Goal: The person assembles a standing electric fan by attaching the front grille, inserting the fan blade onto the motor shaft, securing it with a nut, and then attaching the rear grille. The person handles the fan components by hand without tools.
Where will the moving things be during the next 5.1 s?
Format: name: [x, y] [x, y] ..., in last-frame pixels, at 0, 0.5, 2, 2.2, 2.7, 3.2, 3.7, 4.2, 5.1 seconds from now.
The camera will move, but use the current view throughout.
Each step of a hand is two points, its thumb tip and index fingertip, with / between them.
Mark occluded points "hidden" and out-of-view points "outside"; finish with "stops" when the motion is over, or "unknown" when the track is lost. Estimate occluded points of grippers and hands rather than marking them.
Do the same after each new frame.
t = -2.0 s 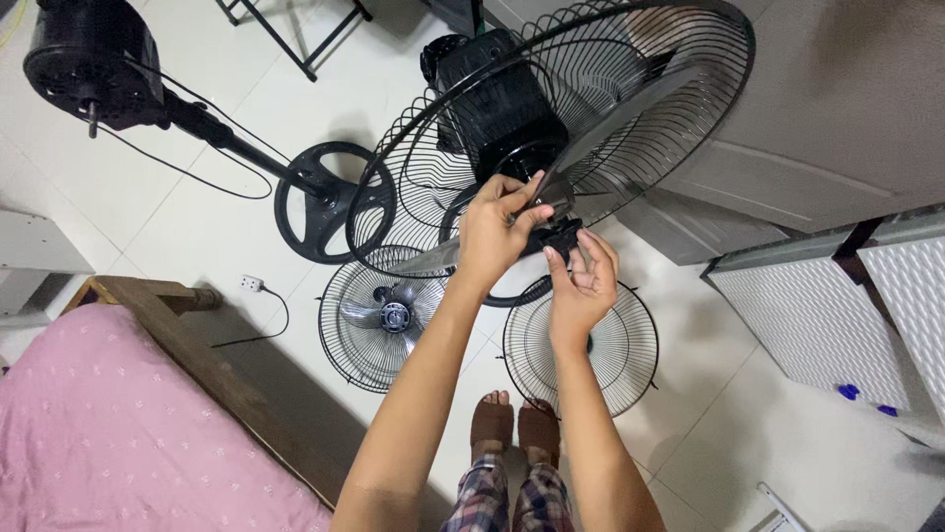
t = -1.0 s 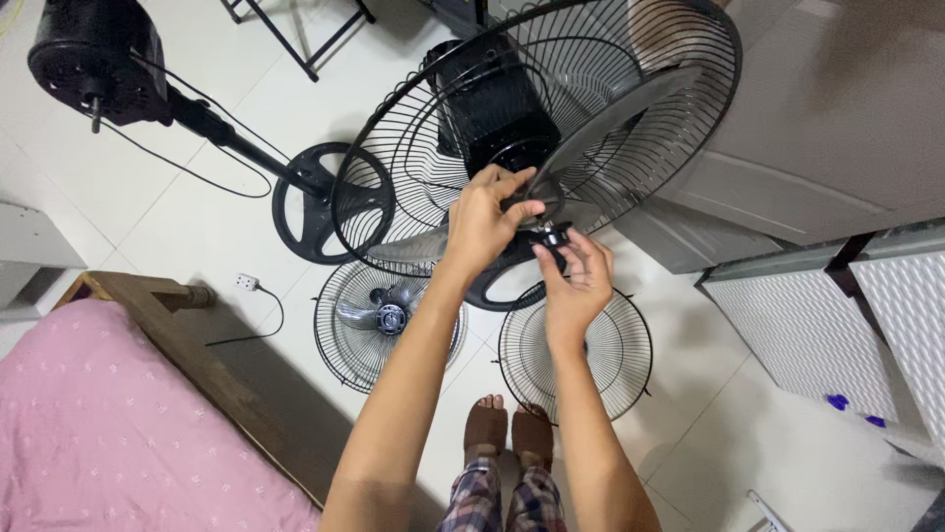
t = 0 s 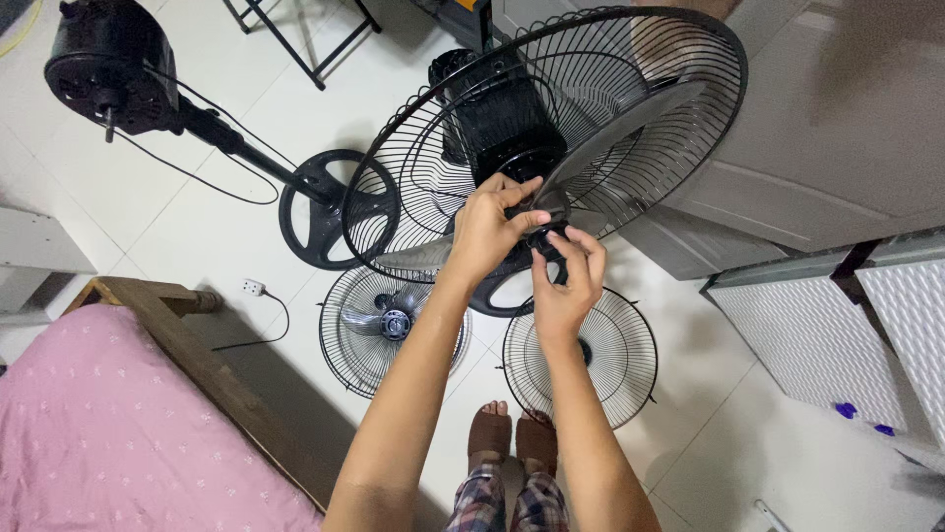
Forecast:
left hand: [548, 220]/[538, 179] [544, 237]/[536, 180] [544, 243]/[540, 180] [543, 243]/[539, 180] [543, 224]/[542, 182] stops
right hand: [534, 254]/[549, 236] [534, 256]/[552, 234] [537, 253]/[564, 229] [535, 250]/[567, 228] [537, 253]/[570, 228] [535, 246]/[569, 232] [531, 252]/[567, 230] [536, 251]/[559, 228] [538, 251]/[556, 236]

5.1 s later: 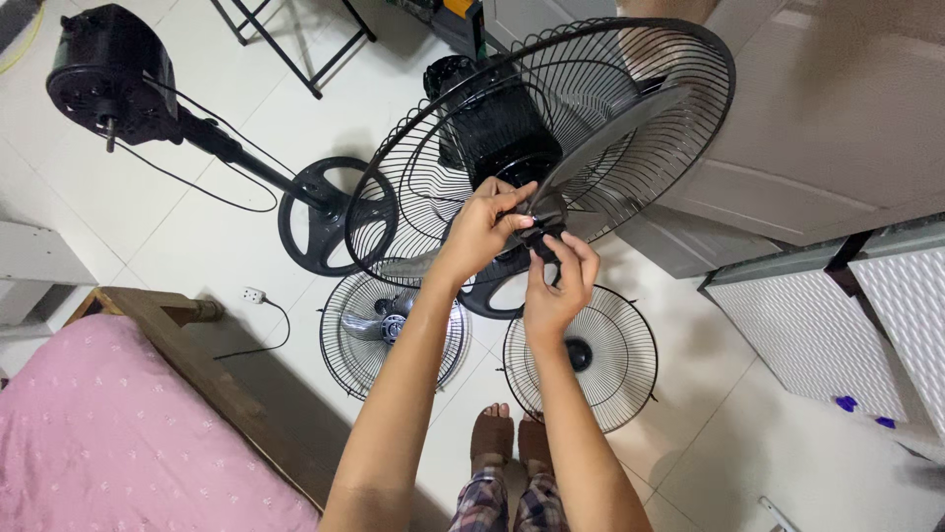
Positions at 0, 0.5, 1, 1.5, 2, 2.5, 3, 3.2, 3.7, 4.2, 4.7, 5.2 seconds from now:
black blade nut: [545, 239] [547, 238] [550, 235] [551, 236] [551, 230] [548, 231] [548, 232] [549, 231] [551, 229] [558, 227] [581, 251] [562, 291]
translucent gray fan blade: [545, 210] [546, 208] [546, 208] [547, 210] [544, 206] [543, 208] [542, 207] [543, 207] [544, 207] [548, 207] [565, 225] [544, 271]
left hand: [530, 222]/[534, 184] [530, 223]/[533, 184] [531, 223]/[535, 184] [529, 226]/[533, 187] [525, 227]/[531, 189] [524, 229]/[528, 191] [525, 228]/[528, 191] [524, 230]/[527, 193] [524, 231]/[522, 227] [524, 231]/[527, 223] [534, 254]/[528, 251] [534, 385]/[542, 372]
right hand: [532, 252]/[549, 236] [525, 247]/[558, 223] [561, 274]/[553, 235] [559, 275]/[532, 254] [555, 270]/[533, 254] [546, 232]/[574, 226] [537, 236]/[573, 226] [564, 236]/[570, 234] [537, 239]/[563, 223] [567, 226]/[567, 232] [556, 255]/[582, 248] [600, 399]/[616, 377]

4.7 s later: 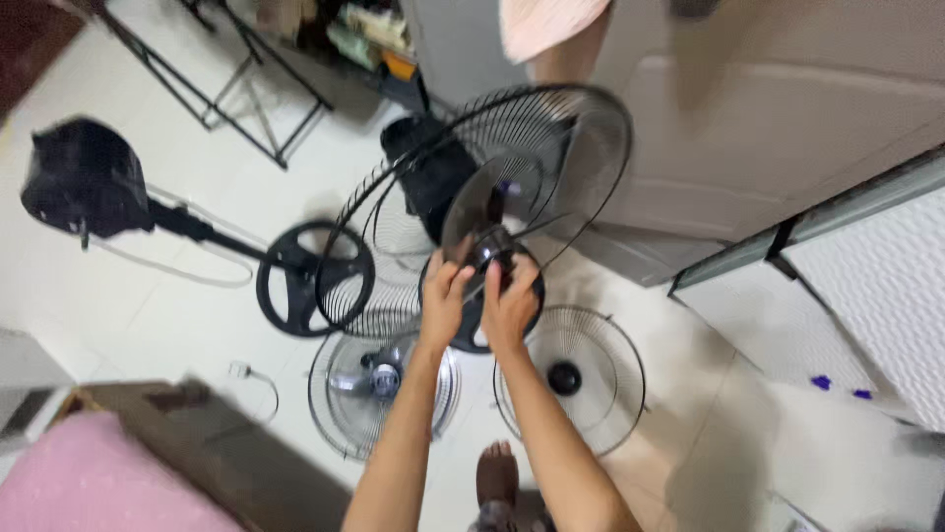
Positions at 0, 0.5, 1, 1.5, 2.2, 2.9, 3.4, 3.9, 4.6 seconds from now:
black blade nut: [496, 260] [485, 298] [485, 298] [485, 298] [485, 298] [485, 298] [485, 298] [485, 298] hidden
black wire front grille: [567, 380] [567, 380] [547, 356] [546, 367] [561, 364] [590, 479] [501, 434] [493, 306] [457, 275]
translucent gray fan blade: [489, 241] [472, 278] stops
left hand: [471, 272]/[465, 270] [509, 403]/[516, 389] [519, 428]/[522, 425] [522, 439]/[522, 426] [494, 446]/[494, 433] [443, 482]/[428, 453] [318, 448]/[331, 467] [282, 333]/[305, 354] [260, 313]/[287, 335]
right hand: [493, 270]/[518, 261] [572, 407]/[583, 383] [546, 456]/[533, 422] [531, 453]/[533, 433] [538, 449]/[528, 422] [674, 399]/[678, 432] [665, 360]/[644, 341] [637, 200]/[624, 193] [566, 129]/[567, 154]

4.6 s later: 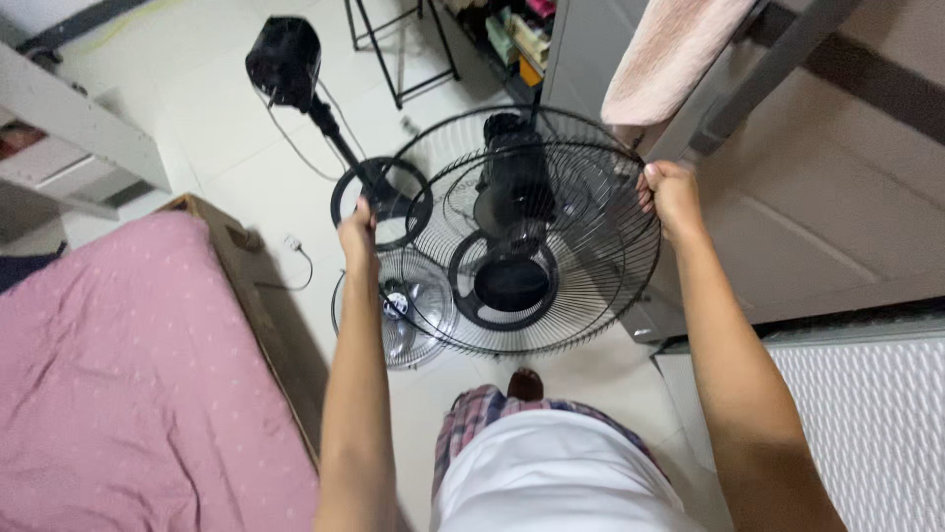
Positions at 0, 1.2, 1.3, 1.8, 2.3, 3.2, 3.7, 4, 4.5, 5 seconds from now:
black wire front grille: [512, 239] [530, 224] [544, 228] [534, 231] [529, 244] [535, 257] [535, 274] [538, 341] [528, 427] [524, 438]
black standing fan with rear grille: [520, 192] [520, 192] [527, 193] [528, 191] [525, 198] [545, 207] [544, 223] [553, 290] [540, 355] [532, 370]
left hand: [361, 197]/[372, 221] [520, 176]/[515, 129] [432, 164]/[412, 131] [404, 209]/[415, 216] [394, 200]/[400, 220] [421, 177]/[422, 185] [412, 203]/[426, 209] [417, 260]/[431, 271] [397, 336]/[409, 330] [381, 350]/[393, 339]
right hand: [649, 164]/[641, 183] [675, 178]/[665, 200] [702, 179]/[688, 198] [678, 178]/[673, 177] [665, 196]/[666, 198] [671, 249]/[682, 253] [687, 261]/[687, 269] [698, 354]/[698, 365] [685, 446]/[684, 453] [696, 455]/[686, 444]

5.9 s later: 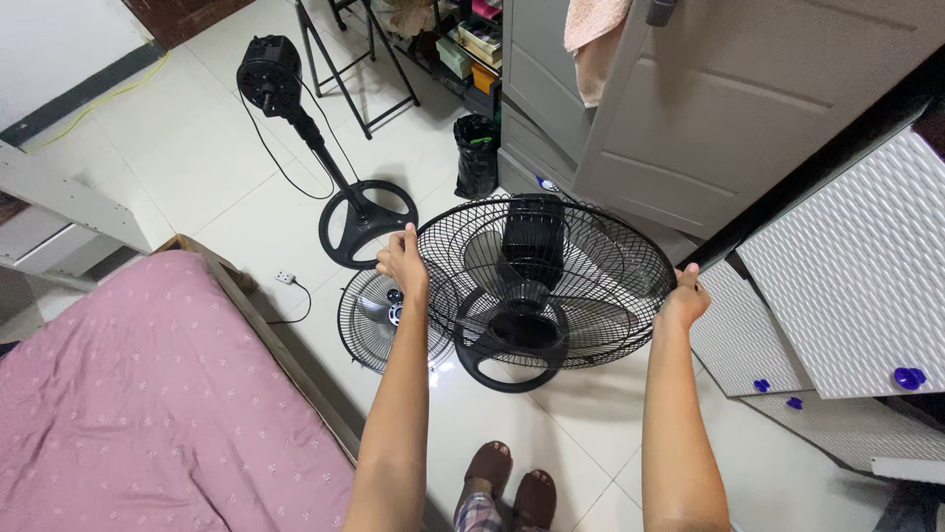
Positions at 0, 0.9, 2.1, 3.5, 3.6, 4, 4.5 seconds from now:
black wire front grille: [540, 290] [533, 286] [542, 271] [514, 280] [515, 276] [509, 259] [513, 252]
black standing fan with rear grille: [533, 254] [538, 255] [558, 240] [511, 242] [509, 238] [494, 226] [496, 219]
left hand: [410, 228]/[410, 234] [549, 215]/[551, 182] [580, 218]/[598, 192] [396, 263]/[384, 253] [376, 255]/[378, 248] [397, 233]/[423, 233] [402, 226]/[430, 231]
right hand: [697, 265]/[672, 269] [698, 281]/[684, 278] [678, 295]/[702, 274] [457, 211]/[471, 192] [451, 209]/[470, 194] [460, 182]/[484, 177] [471, 169]/[487, 171]

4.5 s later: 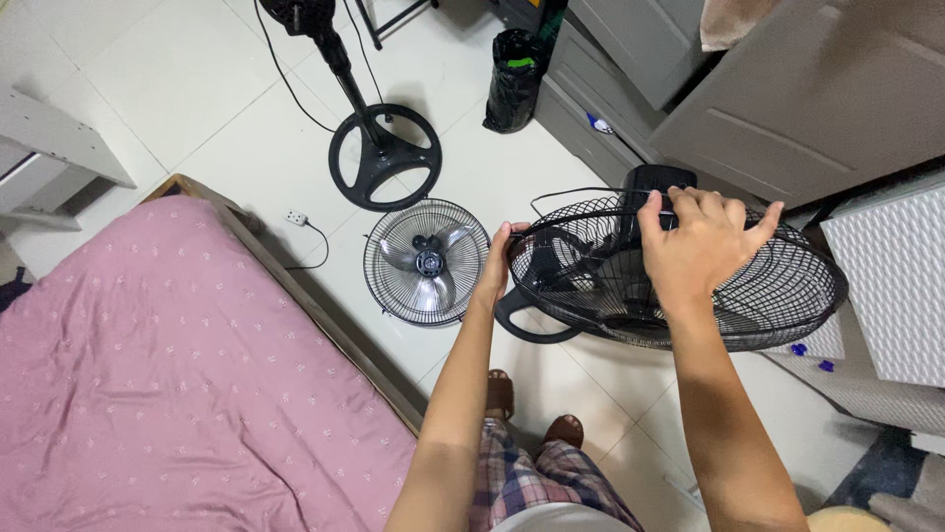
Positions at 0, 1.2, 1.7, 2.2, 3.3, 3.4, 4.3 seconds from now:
black wire front grille: [672, 288] [684, 300] [685, 301] [681, 297] [681, 301] [684, 299] [651, 300]
black standing fan with rear grille: [650, 244] [662, 246] [662, 249] [660, 245] [662, 245] [665, 242] [665, 256]
left hand: [503, 226]/[528, 228] [567, 317]/[513, 243] [560, 309]/[526, 246] [554, 305]/[516, 247] [500, 264]/[509, 268] [497, 265]/[507, 272] [522, 305]/[501, 286]
right hand: [658, 200]/[672, 200] [537, 260]/[525, 232] [533, 261]/[519, 231] [526, 249]/[516, 226] [523, 250]/[522, 248] [521, 250]/[522, 244] [767, 377]/[771, 358]

